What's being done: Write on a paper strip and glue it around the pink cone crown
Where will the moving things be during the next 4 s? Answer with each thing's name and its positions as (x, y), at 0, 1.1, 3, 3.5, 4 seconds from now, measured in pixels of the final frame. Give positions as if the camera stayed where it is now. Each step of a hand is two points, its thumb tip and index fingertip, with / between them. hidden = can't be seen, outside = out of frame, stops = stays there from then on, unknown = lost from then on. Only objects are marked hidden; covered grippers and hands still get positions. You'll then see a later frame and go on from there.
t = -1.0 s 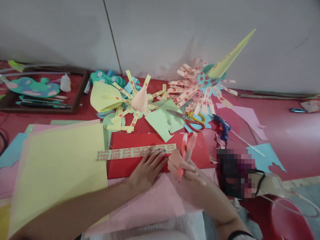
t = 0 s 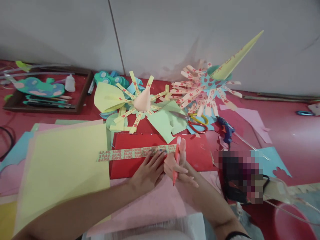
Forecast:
pale green paper strip with red writing: (137, 153) (152, 147) (154, 150) stops
red marker pen: (177, 161) (186, 157) (180, 152) (179, 150) (178, 148)
light green paper scrap with cutouts: (166, 121) (166, 121) (170, 121) (173, 107) (174, 97)
left hand: (165, 173)/(168, 161) (157, 136)/(158, 129) (161, 116)/(161, 120) (165, 96)/(167, 101) (163, 87)/(166, 93)
right hand: (169, 144)/(180, 169) (177, 143)/(187, 166) (192, 152)/(182, 164) unknown

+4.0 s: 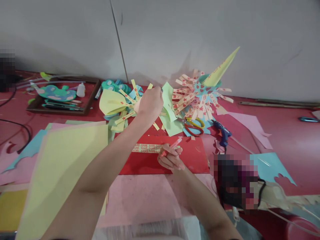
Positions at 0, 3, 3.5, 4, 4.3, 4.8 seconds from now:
red marker pen: (171, 147) (172, 146) (171, 146) (169, 149) (180, 145) (192, 147)
light green paper scrap with cutouts: (167, 101) (159, 98) stops
left hand: (158, 92)/(161, 98) (161, 103)/(161, 102) (152, 117)/(157, 115) (136, 150)/(141, 137) (141, 148)/(143, 142) (145, 148)/(145, 144)
right hand: (179, 147)/(172, 155) (175, 148)/(169, 155) (183, 146)/(176, 155) (179, 135)/(172, 153) (192, 137)/(179, 149) (183, 134)/(185, 134)

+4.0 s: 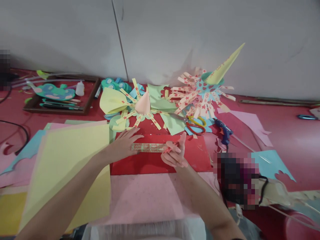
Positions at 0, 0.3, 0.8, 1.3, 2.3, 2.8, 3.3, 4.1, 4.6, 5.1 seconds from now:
pale green paper strip with red writing: (146, 147) (149, 145) (153, 145) (152, 142) (156, 141) (165, 137) (164, 135) (161, 134) (161, 126) (164, 92)
red marker pen: (172, 147) (182, 144) (195, 145) (194, 147) (191, 146) (199, 145) (200, 141) (193, 127) (195, 127) (197, 128)
left hand: (138, 149)/(143, 137) (143, 147)/(145, 141) (148, 147)/(147, 143) (145, 144)/(145, 142) (144, 144)/(144, 138) (135, 135)/(135, 133) (132, 134)/(131, 135) (131, 133)/(132, 136) (126, 122)/(125, 128) (118, 83)/(117, 91)
right hand: (181, 134)/(175, 152) (195, 135)/(182, 148) (185, 133)/(188, 132) (183, 138)/(189, 138) (185, 139)/(192, 139) (196, 137)/(201, 138) (197, 134)/(202, 134) (194, 131)/(200, 124) (197, 126)/(199, 121) (206, 96)/(208, 93)

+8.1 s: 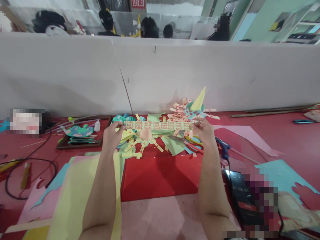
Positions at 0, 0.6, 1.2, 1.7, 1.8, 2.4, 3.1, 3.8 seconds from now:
pale green paper strip with red writing: (158, 125) (159, 127) (175, 155) (178, 151) (187, 142) (191, 152) (167, 140) (157, 161)
left hand: (123, 126)/(124, 127) (142, 129)/(143, 131) (157, 136)/(158, 137) unknown
right hand: (191, 125)/(194, 120) (174, 128)/(175, 124) (185, 138)/(179, 138) (173, 133)/(172, 129) (175, 129)/(169, 129) (168, 134)/(165, 134) (175, 132)/(170, 132) (163, 157)/(166, 151)

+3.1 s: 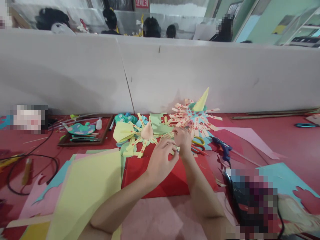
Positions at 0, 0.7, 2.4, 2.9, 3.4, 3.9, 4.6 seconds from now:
pale green paper strip with red writing: (169, 140) (159, 161) (167, 136) (163, 126) (165, 132) (167, 131) (168, 133)
left hand: (176, 152)/(177, 156) (158, 136)/(158, 138) (150, 130)/(149, 132) (146, 124)/(145, 126) (162, 136)/(158, 143) (168, 138)/(162, 145) (166, 137)/(161, 144)
right hand: (177, 132)/(172, 132) (166, 157)/(168, 150) (171, 128)/(165, 129) (181, 121)/(176, 138) (165, 130)/(167, 140) (159, 137)/(158, 140) (173, 124)/(168, 130)

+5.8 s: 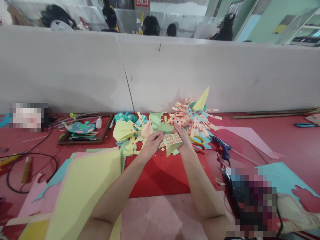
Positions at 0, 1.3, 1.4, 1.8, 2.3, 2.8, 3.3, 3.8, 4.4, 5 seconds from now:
pale green paper strip with red writing: (171, 139) (167, 145) (168, 145) (168, 145) (168, 143) (167, 137) (162, 134) (161, 127) (160, 130) (162, 159)
left hand: (165, 133)/(160, 140) (170, 143)/(167, 146) (170, 143)/(166, 147) (170, 144)/(165, 147) (170, 145)/(164, 149) (159, 137)/(156, 140) (139, 134)/(138, 131) (132, 123)/(126, 122) (132, 118)/(130, 117) (157, 146)/(157, 143)
right hand: (174, 121)/(171, 124) (163, 128)/(159, 131) (163, 128)/(159, 131) (162, 129)/(158, 132) (167, 127)/(164, 130) (178, 129)/(177, 126) (187, 131)/(186, 126) (190, 129)/(190, 125) (196, 122)/(192, 119) (170, 149)/(161, 136)

